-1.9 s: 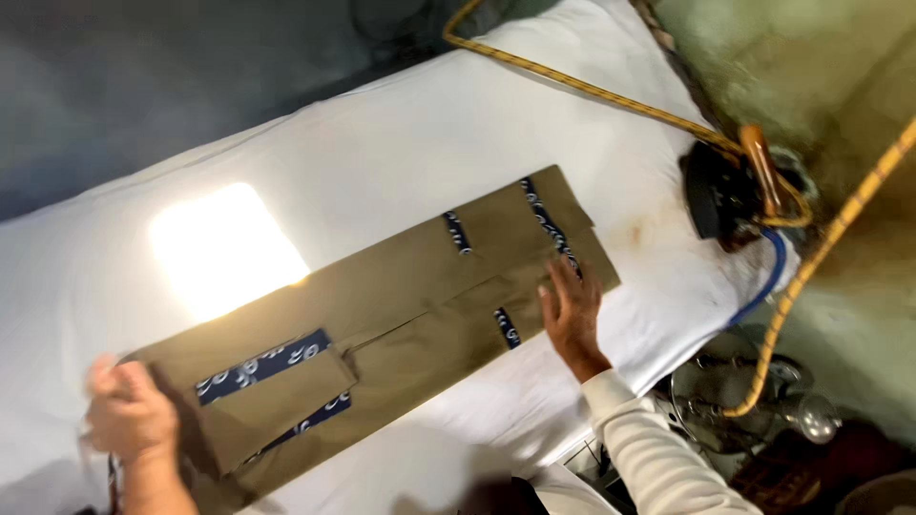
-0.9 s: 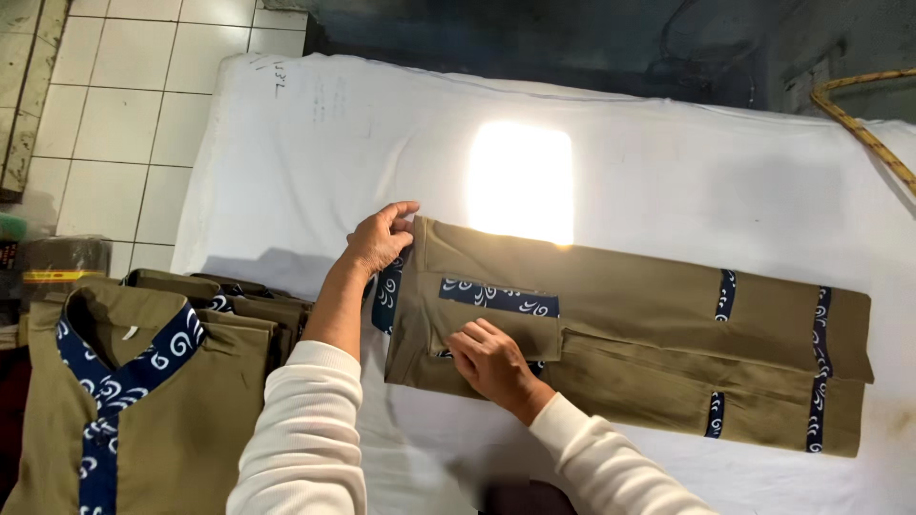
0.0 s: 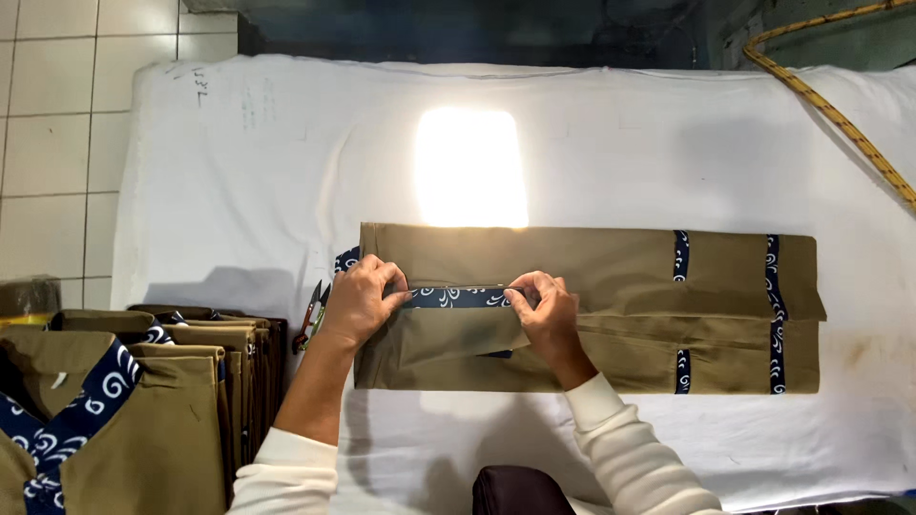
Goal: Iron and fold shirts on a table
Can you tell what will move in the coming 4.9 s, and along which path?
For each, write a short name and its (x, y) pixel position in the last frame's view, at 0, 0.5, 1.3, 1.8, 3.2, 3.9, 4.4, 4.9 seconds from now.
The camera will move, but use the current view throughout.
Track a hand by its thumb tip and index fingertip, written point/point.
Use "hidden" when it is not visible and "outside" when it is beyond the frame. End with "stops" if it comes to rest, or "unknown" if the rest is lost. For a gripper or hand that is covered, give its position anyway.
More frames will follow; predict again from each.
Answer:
olive shirt with navy patterned trim: (584, 309) (592, 305) (592, 304) (592, 309) (616, 298) (579, 312) (656, 310) (540, 310)
left hand: (406, 296)/(401, 285) (375, 232)/(354, 227) (425, 336)/(411, 329) (388, 336)/(380, 321) (624, 299)/(609, 296) (758, 302)/(734, 245) (734, 373)/(729, 322) (664, 434)/(647, 413)
right hand: (505, 291)/(514, 290) (515, 278)/(521, 273) (526, 292)/(534, 260) (464, 314)/(460, 270) (851, 322)/(837, 307) (790, 312)/(807, 317) (860, 315)/(841, 266) (585, 310)/(616, 256)

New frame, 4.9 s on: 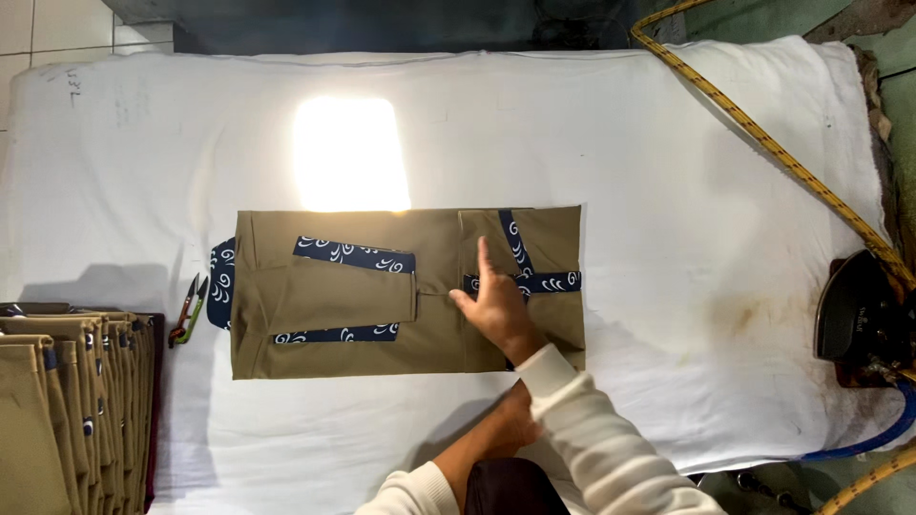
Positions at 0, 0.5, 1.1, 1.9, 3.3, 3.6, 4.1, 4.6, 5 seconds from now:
olive shirt with navy patterned trim: (405, 292) (399, 290) (401, 294) (408, 293) (300, 295) (298, 298) (283, 302) (290, 295) (288, 292)
left hand: (552, 411)/(541, 393) (486, 347)/(461, 377) (502, 280)/(486, 241) (506, 283)/(490, 245) (233, 358)/(267, 326) (218, 360)/(255, 329) (248, 291)/(205, 261) (275, 270)/(241, 239) (278, 268)/(242, 236)
right hand: (458, 291)/(486, 236) (504, 308)/(526, 266) (551, 218)/(563, 208) (565, 334)/(593, 301) (311, 341)/(299, 300) (310, 342)/(297, 303) (307, 342)/(291, 304) (332, 185)/(329, 205) (375, 206)/(391, 185)

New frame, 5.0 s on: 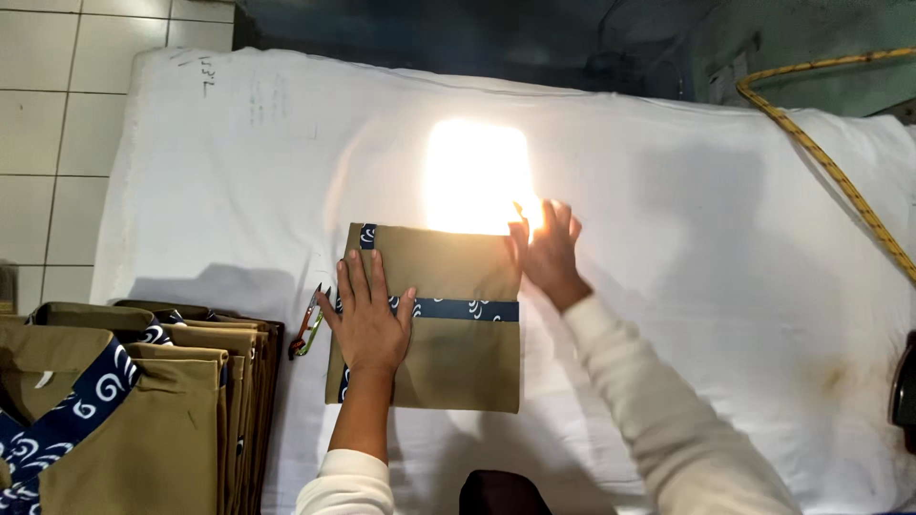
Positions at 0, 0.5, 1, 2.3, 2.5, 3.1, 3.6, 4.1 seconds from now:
red and green thread snips: (306, 325) (306, 325) (306, 325) (346, 313) (362, 341) (351, 339) (303, 324) (303, 324)
left hand: (412, 288)/(378, 252) (416, 297)/(378, 259) (319, 365)/(311, 353) (315, 363)/(318, 362) (316, 363)/(319, 362) (313, 368)/(317, 366) (339, 401)/(329, 398) (384, 384)/(364, 365)
right hand: (502, 233)/(516, 213) (467, 324)/(488, 278) (451, 333)/(458, 292) (334, 289)/(323, 274) (355, 358)/(343, 327) (345, 348)/(345, 339) (388, 259)/(388, 222) (387, 264)/(387, 232)

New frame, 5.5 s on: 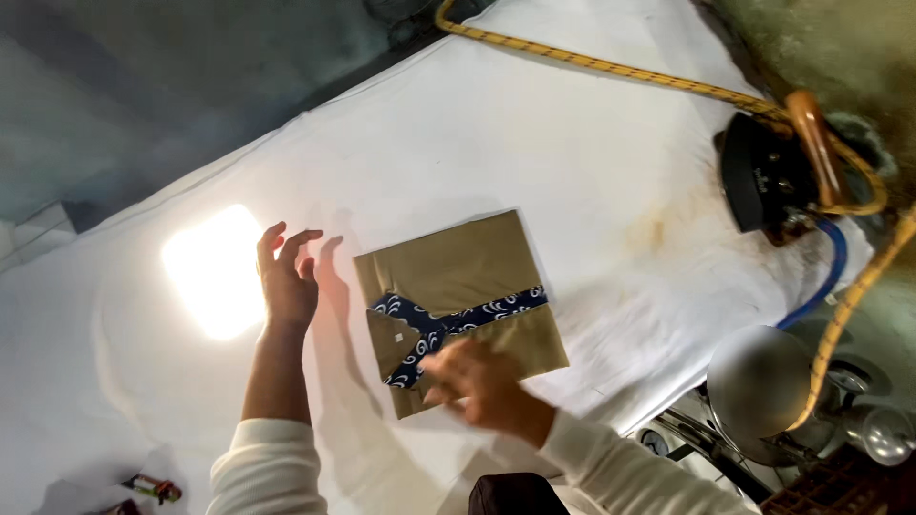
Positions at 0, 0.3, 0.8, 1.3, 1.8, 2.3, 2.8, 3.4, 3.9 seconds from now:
olive shirt with navy patterned trim: (461, 312) (461, 312) (461, 312) (459, 314) (454, 317) (451, 318) (416, 375) (423, 364) (424, 365)
left hand: (306, 267)/(320, 239) (379, 268)/(377, 255) (371, 308)/(357, 293) (424, 399)/(411, 407) (410, 399)/(388, 392) (393, 400)/(373, 391) (290, 406)/(280, 393) (320, 382)/(305, 377) (325, 380)/(317, 376)
right hand: (434, 395)/(428, 357) (475, 300)/(477, 259) (478, 301)/(478, 262) (475, 299)/(479, 261) (462, 294)/(455, 266) (522, 363)/(524, 359) (499, 422)/(500, 417) (425, 262)/(421, 252) (458, 309)/(461, 285)

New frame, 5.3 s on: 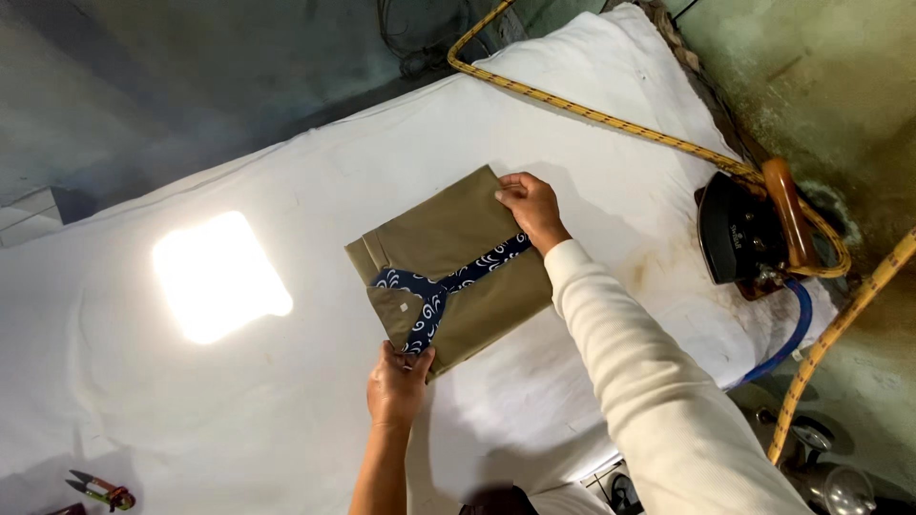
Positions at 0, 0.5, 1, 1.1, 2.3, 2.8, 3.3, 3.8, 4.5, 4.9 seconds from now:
olive shirt with navy patterned trim: (451, 272) (445, 270) (455, 271) (456, 273) (395, 386) (416, 323) (342, 385) (345, 389) (415, 367) (399, 357)
left hand: (429, 353)/(407, 366) (428, 352)/(407, 363) (438, 363)/(404, 360) (438, 367)/(398, 351) (310, 376)/(310, 368) (323, 289)/(320, 269) (222, 322)/(215, 301) (286, 471)/(265, 462) (280, 450)/(246, 440) (228, 441)/(188, 427)
right hand: (497, 198)/(500, 188) (503, 242)/(506, 209) (520, 237)/(523, 233) (515, 242)/(523, 236) (407, 317)/(421, 302) (495, 409)/(485, 354) (327, 495)/(303, 467) (362, 381)/(356, 340) (519, 311)/(510, 290) (533, 304)/(528, 272)

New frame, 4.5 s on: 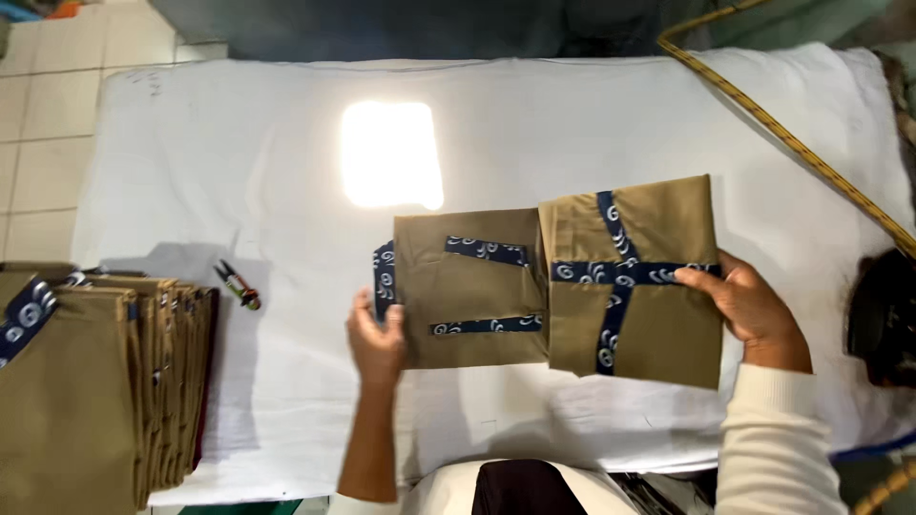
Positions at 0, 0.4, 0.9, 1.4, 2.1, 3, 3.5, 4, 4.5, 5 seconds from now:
olive shirt with navy patterned trim: (551, 286) (534, 274) (480, 281) (506, 290) (519, 287) (536, 288) (513, 286) (513, 230) (511, 244) (512, 245)
left hand: (403, 306)/(374, 288) (359, 282)/(333, 256) (459, 267)/(439, 234) (488, 281)/(470, 248) (482, 276)/(464, 243) (349, 321)/(328, 305) (326, 268)/(309, 251) (344, 156)/(334, 151) (353, 280)/(350, 264) (346, 260)/(333, 258)
right hand: (675, 275)/(669, 255) (682, 278)/(688, 247) (526, 267)/(553, 244) (679, 277)/(681, 252) (690, 277)/(723, 247) (721, 308)/(712, 281) (732, 256)/(726, 244) (730, 159)/(726, 139) (720, 310)/(699, 296) (728, 302)/(722, 304)

